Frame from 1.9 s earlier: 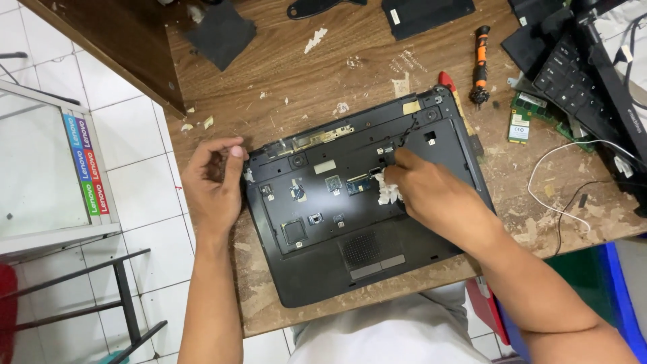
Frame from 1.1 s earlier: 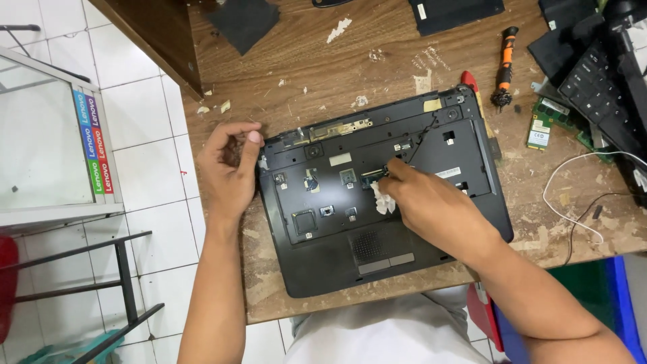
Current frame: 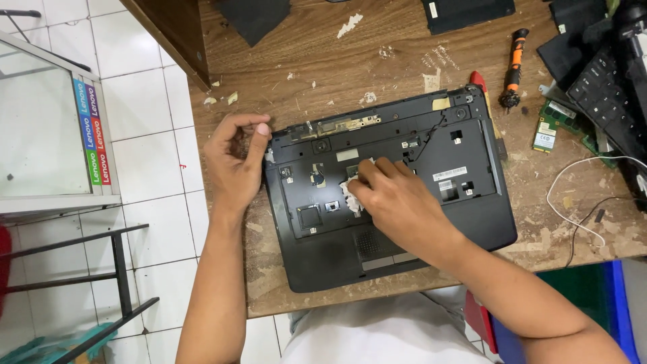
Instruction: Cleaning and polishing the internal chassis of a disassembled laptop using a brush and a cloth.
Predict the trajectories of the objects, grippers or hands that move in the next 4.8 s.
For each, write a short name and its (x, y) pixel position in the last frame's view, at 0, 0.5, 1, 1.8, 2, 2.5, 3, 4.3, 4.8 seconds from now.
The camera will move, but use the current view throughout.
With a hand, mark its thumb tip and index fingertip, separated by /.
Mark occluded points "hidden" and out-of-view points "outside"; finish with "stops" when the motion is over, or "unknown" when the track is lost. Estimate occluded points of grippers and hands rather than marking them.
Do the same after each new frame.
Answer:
crumpled white tissue: (353, 195) (445, 156) (458, 178) (468, 195) (469, 196) (473, 203) (462, 218) (476, 153) (480, 163)
small white tissue scrap: hidden (399, 200) (399, 200) (430, 196) (439, 194) (462, 191) hidden hidden hidden
left hand: (264, 125)/(268, 119) (270, 128)/(269, 119) (337, 170)/(330, 158) (421, 183)/(423, 184) (421, 163)/(424, 158) (447, 194)/(450, 189) (466, 214)/(458, 189) (315, 148)/(314, 141) (315, 152)/(314, 145)
right hand: (376, 187)/(355, 188) (466, 159)/(445, 143) (472, 185)/(462, 151) (474, 202)/(479, 175) (474, 205)/(481, 176) (479, 210)/(485, 180) (457, 219)/(461, 210) (490, 170)/(470, 158) (484, 168)/(477, 138)

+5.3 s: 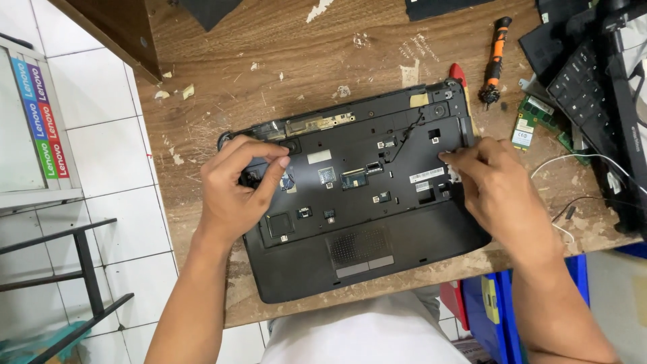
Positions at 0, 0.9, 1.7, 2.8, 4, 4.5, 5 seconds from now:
crumpled white tissue: (454, 172) (454, 159) (449, 129) (458, 181) (447, 172) (429, 164) (413, 160)
right hand: (465, 176)/(443, 158) (467, 172)/(455, 160) (462, 135)/(453, 127) (483, 191)/(459, 178) (457, 177)/(450, 172) (449, 170)/(435, 170) (425, 169)/(415, 166)

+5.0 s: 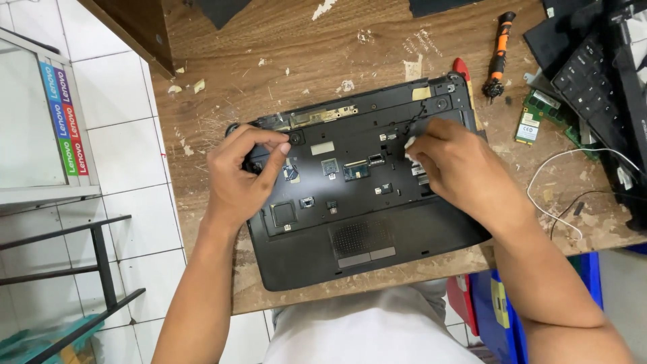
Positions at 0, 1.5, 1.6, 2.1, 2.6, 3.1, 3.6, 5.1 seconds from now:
crumpled white tissue: (412, 150) (389, 180) (401, 179) (376, 183) (346, 197) (350, 209) (353, 213) (334, 209)
right hand: (424, 158)/(415, 155) (385, 183)/(379, 184) (395, 182)/(389, 181) (380, 187)/(374, 187) (357, 202)/(353, 204) (360, 210)/(352, 209) (368, 213)/(356, 215) (344, 207)/(336, 212)

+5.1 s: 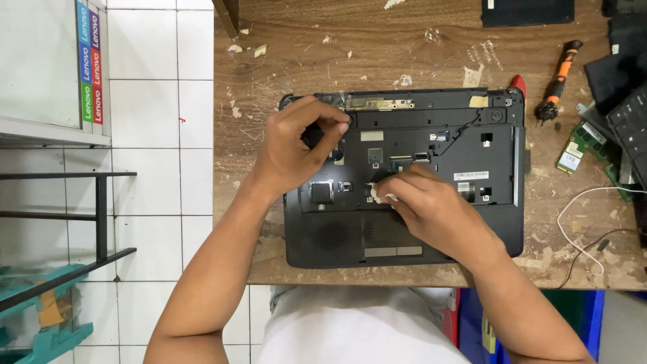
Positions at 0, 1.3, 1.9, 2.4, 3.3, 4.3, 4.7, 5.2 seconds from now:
crumpled white tissue: (380, 194) (349, 181) (306, 171) (314, 162) (305, 212) (312, 175) (352, 124) (355, 172)
left hand: (344, 123)/(347, 121) (330, 114)/(330, 112) (319, 109)/(319, 108) (317, 106)/(316, 105) (310, 101)/(310, 101) stops
right hand: (389, 195)/(383, 197) (361, 182)/(353, 183) (321, 168)/(316, 175) (315, 163)/(314, 167) (316, 210)/(313, 212) (324, 179)/(321, 181) (348, 121)/(370, 130) (358, 177)/(357, 169)

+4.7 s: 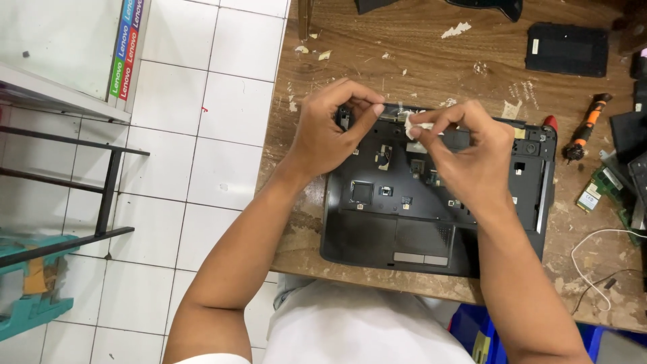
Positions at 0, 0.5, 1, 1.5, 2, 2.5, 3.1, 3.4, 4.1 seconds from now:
crumpled white tissue: (416, 128) (401, 175) (389, 150) (362, 159) (399, 171) (448, 136) (380, 144) (368, 132) (383, 117)
left hand: (383, 102)/(383, 101) (383, 100)/(383, 100) (386, 100)/(386, 100) (384, 100)/(384, 99) (384, 102)/(385, 100) (385, 102)/(385, 102) (351, 77)/(371, 91) (347, 77)/(366, 89) (347, 81)/(361, 89)
right hand: (411, 125)/(433, 137) (404, 180)/(405, 172) (401, 152)/(394, 151) (369, 157)/(366, 159) (404, 169)/(401, 174) (449, 136)/(452, 138) (386, 142)/(387, 152) (375, 129)/(376, 132) (392, 113)/(394, 116)

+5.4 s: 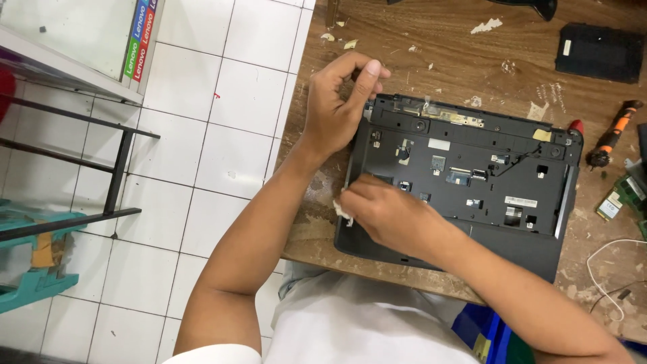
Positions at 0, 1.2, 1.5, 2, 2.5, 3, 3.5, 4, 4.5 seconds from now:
crumpled white tissue: (343, 208) (550, 267) (500, 245) (383, 224) (449, 231) (555, 257) (507, 251) (458, 246) (554, 249)
left hand: (378, 69)/(386, 77) (387, 83)/(388, 88) (390, 78)/(392, 85) (386, 65)/(391, 81) (381, 67)/(384, 83) (388, 71)/(389, 87) (389, 68)/(386, 85) (385, 65)/(384, 82) (382, 73)/(383, 78)
right hand: (358, 209)/(355, 208) (553, 275)/(577, 295) (499, 255)/(519, 267) (383, 228)/(393, 240) (440, 238)/(463, 257) (548, 258)/(563, 281) (442, 233)/(452, 246) (454, 260)/(475, 264) (556, 254)/(567, 264)

